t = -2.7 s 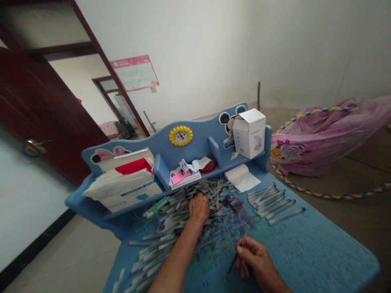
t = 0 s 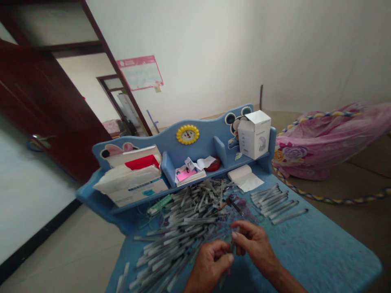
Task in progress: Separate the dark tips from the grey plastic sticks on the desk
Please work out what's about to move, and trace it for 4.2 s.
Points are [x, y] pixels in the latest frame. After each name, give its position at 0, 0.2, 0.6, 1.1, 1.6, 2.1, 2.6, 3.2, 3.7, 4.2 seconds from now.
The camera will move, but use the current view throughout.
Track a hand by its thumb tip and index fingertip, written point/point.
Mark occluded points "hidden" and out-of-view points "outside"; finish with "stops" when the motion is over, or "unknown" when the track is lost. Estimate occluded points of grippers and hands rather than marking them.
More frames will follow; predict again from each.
grey plastic stick (pen barrel): [233, 248] [225, 254] [217, 244] [206, 244] [208, 239] [215, 235] [216, 236] [217, 237] [215, 239] [206, 238]
left hand: [232, 258]/[234, 262] [231, 246]/[235, 252] [219, 236]/[224, 231] [205, 238]/[211, 227] [206, 237]/[213, 228] [216, 236]/[221, 228] [218, 237]/[224, 239] [220, 238]/[219, 235] [217, 237]/[218, 227] [207, 235]/[209, 224]
right hand: [231, 235]/[230, 230] [225, 235]/[224, 232] [224, 218]/[217, 216] [216, 204]/[214, 205] [216, 204]/[215, 206] [219, 216]/[221, 216] [220, 223]/[222, 223] [224, 225]/[225, 226] [226, 218]/[228, 222] [221, 216]/[220, 218]

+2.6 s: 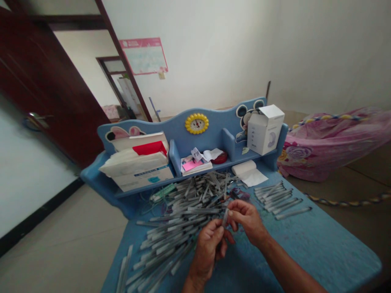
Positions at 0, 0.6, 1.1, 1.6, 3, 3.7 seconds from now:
grey plastic stick (pen barrel): [223, 225] [224, 226] [220, 228] [212, 227] [222, 229] [226, 232]
left hand: [225, 226]/[230, 229] [226, 227]/[225, 224] [223, 226]/[223, 217] [214, 223]/[214, 214] [223, 228]/[224, 220] [228, 232]/[230, 231]
right hand: [228, 213]/[229, 213] [231, 215]/[231, 216] [232, 209]/[233, 213] [225, 207]/[224, 209] [229, 223]/[229, 218] [232, 222]/[231, 224]

